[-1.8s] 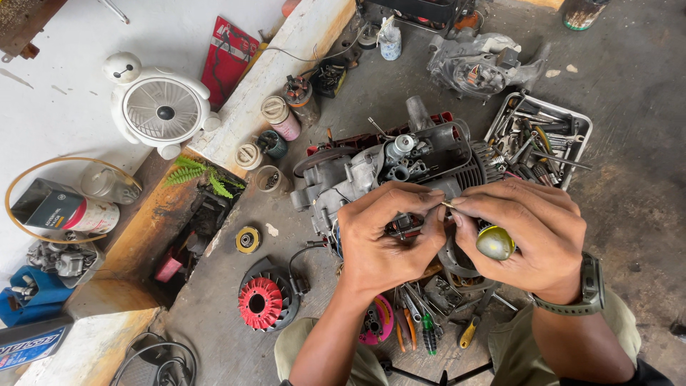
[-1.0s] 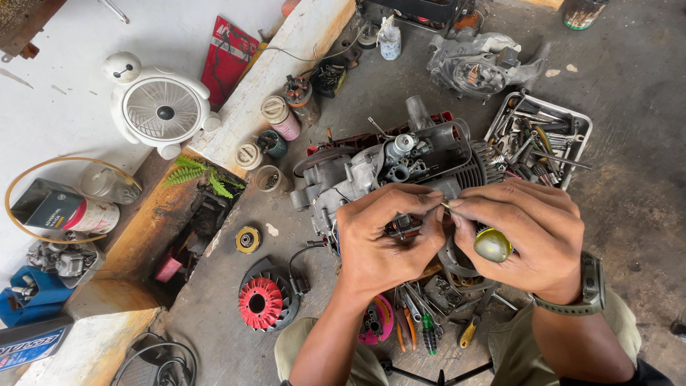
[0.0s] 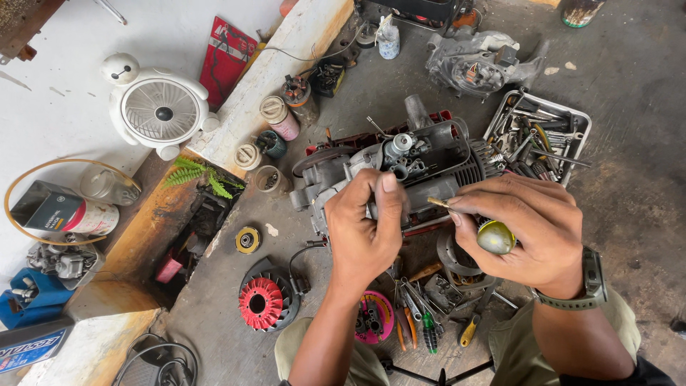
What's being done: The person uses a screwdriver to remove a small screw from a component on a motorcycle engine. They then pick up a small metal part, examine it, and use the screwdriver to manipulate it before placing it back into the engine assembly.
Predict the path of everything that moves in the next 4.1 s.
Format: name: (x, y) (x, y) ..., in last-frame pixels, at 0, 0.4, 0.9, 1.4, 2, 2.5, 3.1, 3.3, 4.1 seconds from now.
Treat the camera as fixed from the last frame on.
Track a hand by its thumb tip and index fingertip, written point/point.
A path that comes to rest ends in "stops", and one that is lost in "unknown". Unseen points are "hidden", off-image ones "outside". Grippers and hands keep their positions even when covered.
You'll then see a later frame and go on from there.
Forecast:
yellow and black screwdriver: (493, 236) (495, 234) (494, 229) (491, 234) (487, 236) (483, 237) (512, 224) (521, 215) (502, 199)
small brass carburetor jet: (439, 203) (447, 205) (446, 203) (446, 204) (443, 204) (439, 203) (446, 205) (452, 202) (449, 216)
left hand: (392, 178)/(398, 204) (439, 207)/(446, 196) (437, 205)/(442, 191) (438, 209)/(439, 198) (431, 213)/(435, 203) (427, 210)/(431, 203) (395, 178)/(402, 178) (417, 200)/(427, 168) (448, 226)/(451, 208)
right hand: (453, 208)/(456, 205) (455, 205)/(459, 203) (453, 209)/(460, 201) (451, 211)/(456, 205) (450, 210)/(453, 205) (449, 208)/(449, 203) (461, 206)/(468, 197) (467, 203)/(476, 192) (461, 206)/(455, 201)

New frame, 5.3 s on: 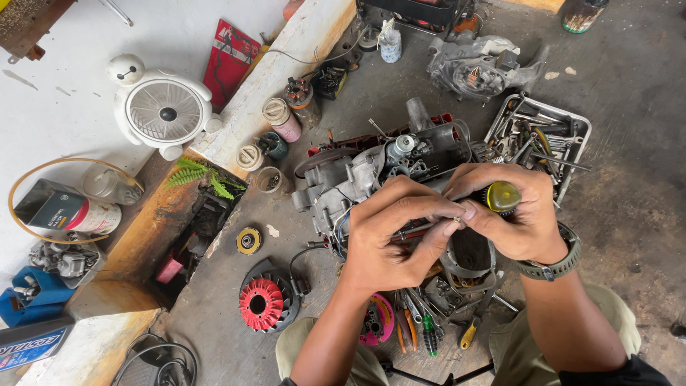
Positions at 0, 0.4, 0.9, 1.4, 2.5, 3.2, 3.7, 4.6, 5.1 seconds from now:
yellow and black screwdriver: (497, 196) (494, 197) (494, 195) (493, 196) (490, 202) (494, 193) (511, 188) (523, 183) (522, 150)
small brass carburetor jet: (457, 219) (455, 220) (454, 220) (454, 220) (444, 196) (412, 179) hidden hidden hidden
left hand: (453, 220)/(460, 210) (451, 218)/(457, 208) (450, 220)/(456, 210) (451, 220)/(455, 211) (441, 201)/(450, 190) (406, 179)/(420, 169) (400, 161)/(399, 152) (398, 164)/(403, 159) (383, 173)/(404, 162)
right hand: (460, 208)/(454, 199) (456, 208)/(450, 199) (456, 207)/(452, 199) (456, 208)/(451, 198) (450, 210)/(455, 201) (454, 198)/(448, 194) (516, 144)/(513, 153) (542, 131)/(544, 143) (543, 145)/(584, 115)

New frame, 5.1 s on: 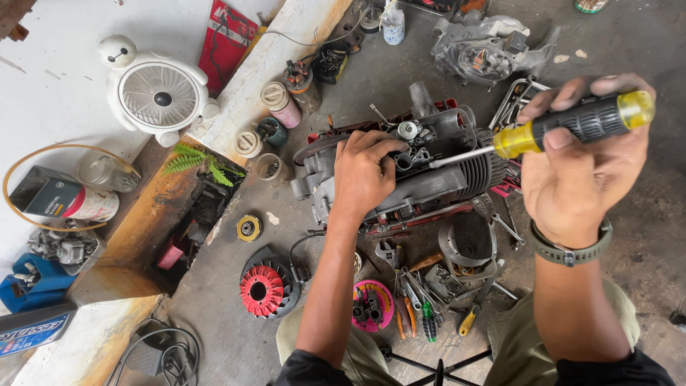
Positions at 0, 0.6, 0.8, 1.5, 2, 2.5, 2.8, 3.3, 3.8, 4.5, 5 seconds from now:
yellow and black screwdriver: (531, 136) (458, 129) (436, 114) (429, 109) (426, 108) (428, 110) (429, 108) (429, 110) (428, 114) (433, 114) (427, 115)
left hand: (383, 161)/(405, 148) (405, 149)/(410, 143) (402, 145)/(406, 141) (412, 150)/(409, 141) (409, 145)/(409, 141) (406, 141)/(411, 135) (414, 146)/(413, 135) (409, 142)/(412, 134) (412, 144)/(413, 137) (413, 146)/(415, 135) (407, 141)/(413, 136)
right hand: (553, 132)/(600, 98) (469, 134)/(488, 89) (443, 118)/(451, 70) (432, 114)/(437, 61) (424, 123)/(418, 69) (411, 137)/(401, 126) (407, 132)/(407, 125) (408, 129)/(407, 125) (406, 132)/(409, 126) (411, 131)/(416, 128) (410, 130)/(406, 123)

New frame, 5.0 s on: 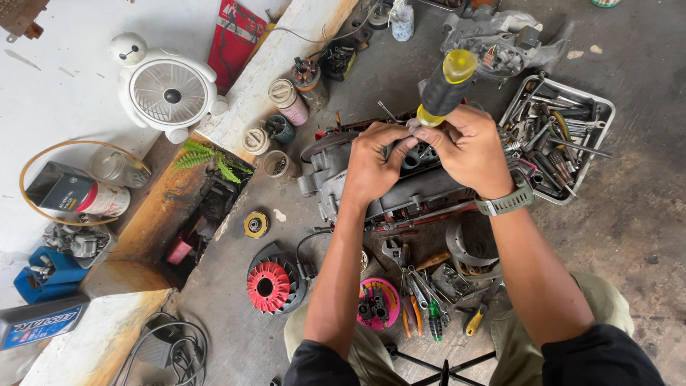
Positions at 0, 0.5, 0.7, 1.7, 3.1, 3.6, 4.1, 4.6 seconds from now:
right hand: (418, 123)/(414, 115) (419, 124)/(416, 116) (419, 124)/(414, 113) (418, 123)/(420, 113) (429, 124)/(430, 101) (432, 124)/(431, 98) (428, 123)/(429, 95) (430, 116)/(428, 91)

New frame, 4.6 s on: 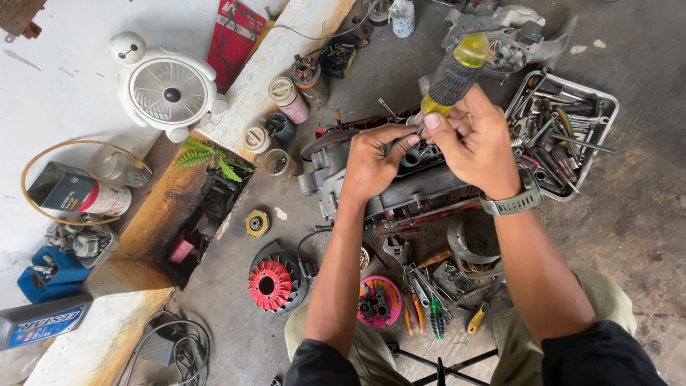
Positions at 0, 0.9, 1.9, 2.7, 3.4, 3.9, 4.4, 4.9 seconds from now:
yellow and black screwdriver: (442, 95) (441, 94) (444, 83) (449, 77) (449, 74) (447, 76) (447, 81) (439, 87)
left hand: (414, 133)/(424, 125) (418, 138)/(422, 132) (464, 84)/(468, 25) (498, 55)/(466, 20) (469, 77)/(464, 34) (451, 69)/(470, 55) (465, 86)/(454, 66) (448, 92)/(453, 56)
right hand: (431, 113)/(429, 88) (423, 116)/(441, 93) (428, 113)/(455, 103) (440, 129)/(426, 125) (437, 129)/(425, 125) (429, 123)/(418, 113) (436, 123)/(421, 119) (434, 119)/(422, 125)

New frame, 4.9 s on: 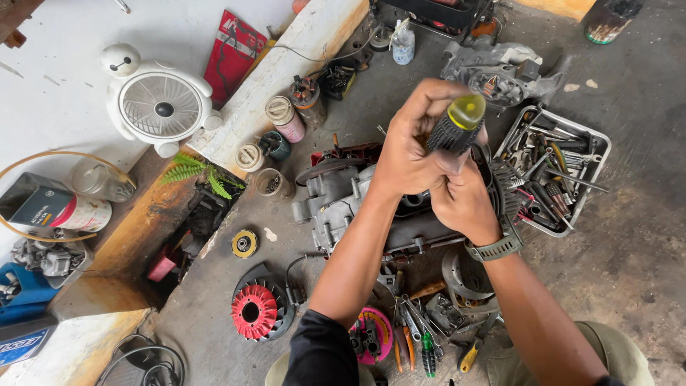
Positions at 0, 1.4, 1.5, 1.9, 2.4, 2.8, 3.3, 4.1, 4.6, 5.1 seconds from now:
yellow and black screwdriver: (447, 135) (444, 133) (452, 133) (455, 130) (446, 126) (449, 124) (457, 130) (477, 122) (457, 124) (461, 129)
left hand: (462, 151)/(467, 112) (481, 148)/(461, 95) (482, 144)/(472, 99) (457, 133)/(478, 104) (459, 141)/(459, 91) (454, 133)/(469, 81) (474, 134)/(495, 98) (467, 127)/(495, 83) (469, 134)/(485, 84) (454, 126)/(472, 84)
right hand: (438, 163)/(425, 167) (441, 177)/(429, 171) (441, 175)/(433, 182) (434, 168)/(429, 175) (437, 171)/(436, 182) (438, 175)/(436, 178) (442, 184)/(445, 193) (442, 166)/(437, 172) (441, 166)/(441, 177) (435, 170)/(433, 170)

